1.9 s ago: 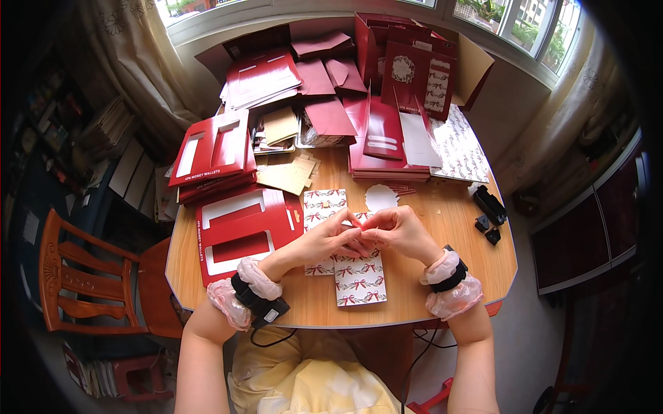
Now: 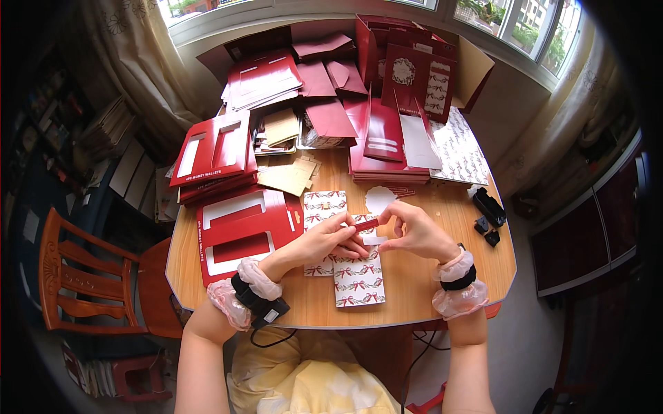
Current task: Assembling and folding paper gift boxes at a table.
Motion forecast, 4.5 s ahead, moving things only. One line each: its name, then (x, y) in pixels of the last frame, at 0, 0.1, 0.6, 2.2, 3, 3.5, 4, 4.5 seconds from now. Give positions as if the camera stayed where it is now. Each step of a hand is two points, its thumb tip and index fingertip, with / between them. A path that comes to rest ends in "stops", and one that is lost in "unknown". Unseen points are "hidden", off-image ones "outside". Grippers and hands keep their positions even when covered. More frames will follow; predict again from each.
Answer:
small red label strip: (366, 225) (370, 226) (368, 227) (353, 233) stops
left hand: (353, 226)/(357, 234) (358, 226)/(360, 234) (355, 227)/(357, 236) (347, 259)/(352, 223) (348, 241)/(348, 230) stops
right hand: (376, 239)/(378, 222) (384, 244)/(386, 230) (383, 219)/(383, 211) (363, 240)/(359, 230) (361, 240)/(359, 231) unknown

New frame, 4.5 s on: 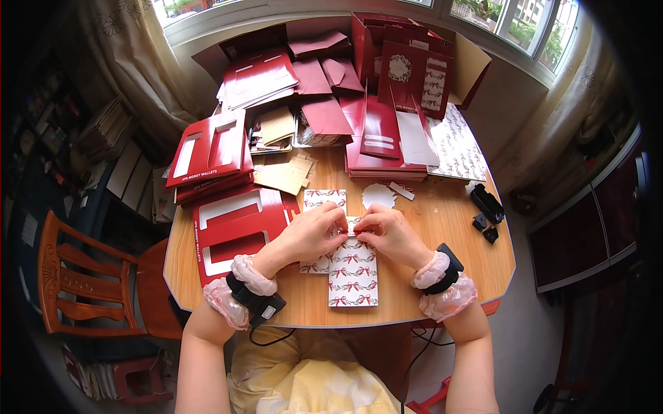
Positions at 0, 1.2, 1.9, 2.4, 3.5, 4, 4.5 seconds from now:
white money wallet with red bow pattern: (353, 263) (353, 263) (353, 263) (358, 262) (317, 267) stops
white money wallet with red bow pattern: (323, 215) (323, 215) (323, 215) (323, 215) (361, 252) (357, 258) (357, 259)
right hand: (360, 236)/(358, 230) (364, 226)/(364, 223) (364, 228)/(365, 220) (364, 238)/(374, 220) (377, 208)/(380, 198) (365, 231)/(367, 228) (364, 228)/(368, 224)

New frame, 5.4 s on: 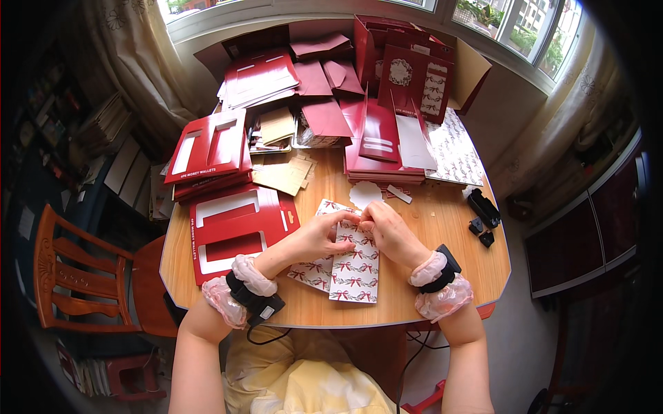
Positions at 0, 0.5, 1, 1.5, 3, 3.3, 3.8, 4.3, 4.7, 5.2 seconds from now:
small red label strip: (399, 194) (399, 194) (398, 196) (376, 211) (358, 225) (369, 226) (353, 228) (358, 223) stops
left hand: (353, 245)/(360, 222) (354, 250)/(361, 226) (357, 251)/(362, 228) (354, 243)/(361, 216) (356, 231)/(356, 232) (358, 232)/(360, 233) (352, 223)/(355, 231) (356, 231)/(357, 230) stops
right hand: (363, 226)/(368, 222) (431, 201)/(429, 195) (406, 199)/(408, 194) (383, 208)/(385, 208) (367, 223)/(362, 233) (369, 226)/(364, 236) (361, 234)/(357, 226) (361, 226)/(356, 222) stops

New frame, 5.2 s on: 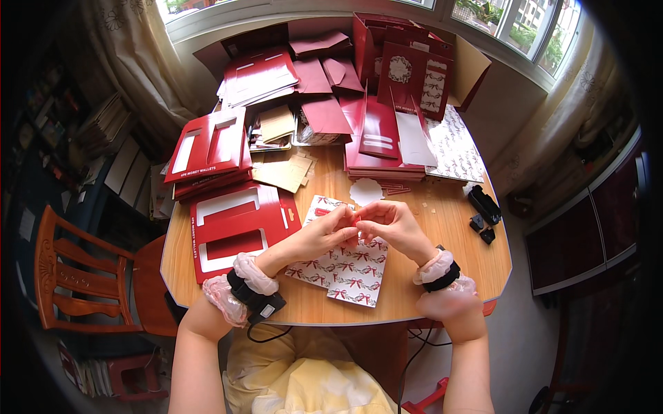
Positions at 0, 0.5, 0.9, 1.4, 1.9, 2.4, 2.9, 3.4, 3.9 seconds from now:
small red label strip: (357, 219) (358, 219) (357, 219) (353, 226) (342, 247) (339, 248) (353, 236) (363, 228) (376, 222)
left hand: (356, 228)/(356, 227) (355, 224)/(355, 228) (356, 224)/(355, 228) (352, 220)/(354, 226) (353, 225)/(356, 227) (341, 225)/(353, 218) (351, 222)/(356, 221) (352, 223)/(354, 234) (353, 251)/(360, 227)
right hand: (361, 223)/(355, 218) (361, 222)/(355, 217) (361, 222)/(354, 217) (362, 222)/(357, 217) (411, 187)/(411, 181) (359, 238)/(356, 237) (362, 235)/(366, 229) (366, 235)/(369, 225) (380, 227)/(383, 221)

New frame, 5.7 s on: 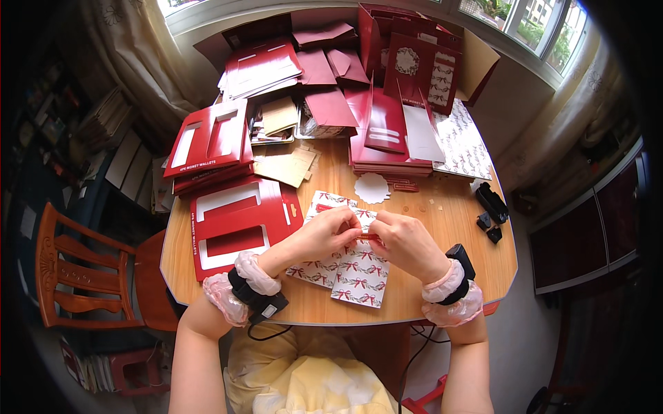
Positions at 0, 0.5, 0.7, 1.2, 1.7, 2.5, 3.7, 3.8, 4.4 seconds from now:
left hand: (359, 236)/(356, 231) (360, 248)/(371, 215) (357, 248)/(365, 214) (360, 249)/(365, 225) (359, 249)/(365, 231) (360, 250)/(368, 231) (360, 250)/(368, 231) (359, 251)/(369, 231) (364, 251)/(377, 233)
right hand: (374, 240)/(379, 235) (380, 233)/(382, 228) (374, 233)/(377, 227) (375, 234)/(376, 228) (374, 233)/(374, 226) (374, 234)/(375, 227) (378, 234)/(380, 227) (378, 234)/(380, 227) (395, 210)/(397, 209)

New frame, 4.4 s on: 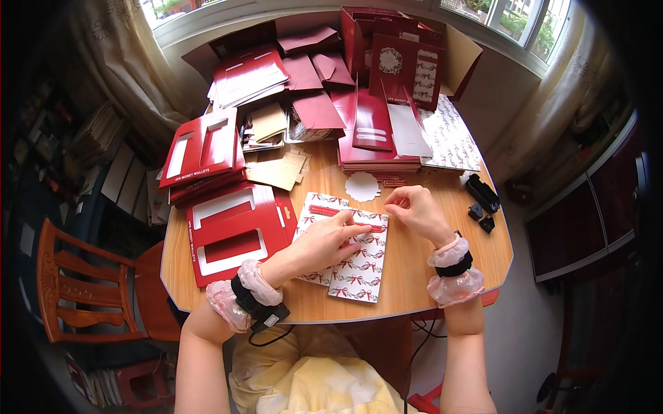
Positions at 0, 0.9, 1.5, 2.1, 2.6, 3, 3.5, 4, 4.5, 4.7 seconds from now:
white money wallet with red bow pattern: (318, 228) (318, 228) (316, 238) (331, 201) (304, 191) (299, 176) (294, 182) (293, 181) (268, 167) (267, 165)
white money wallet with red bow pattern: (359, 258) (362, 252) (370, 238) (363, 241) stops
small red label strip: (323, 211) (323, 211) (325, 212) (305, 179) hidden hidden hidden hidden hidden hidden
small red label strip: (368, 228) (372, 223) (380, 209) (368, 209) stops
plain maroon envelope: (318, 111) (318, 111) (318, 111) (318, 111) (318, 111) (318, 111) (311, 110) (290, 131) (287, 174) (292, 177)
left hand: (359, 248)/(370, 229) (321, 202)/(309, 173) (333, 232)/(313, 171) (320, 188)/(320, 168) (280, 175)/(298, 147) (267, 160)/(310, 148) (284, 173)/(305, 165) (274, 168)/(300, 162) (288, 168)/(314, 165) (299, 175)/(319, 171)
right hand: (387, 207)/(389, 205) (385, 213)/(388, 213) (392, 197)/(395, 196) (390, 180)/(391, 183) (338, 206)/(342, 204) (334, 198)/(344, 184) (329, 160)/(321, 143) (333, 197)/(321, 159) (330, 247)/(312, 220) (372, 188)/(377, 185)

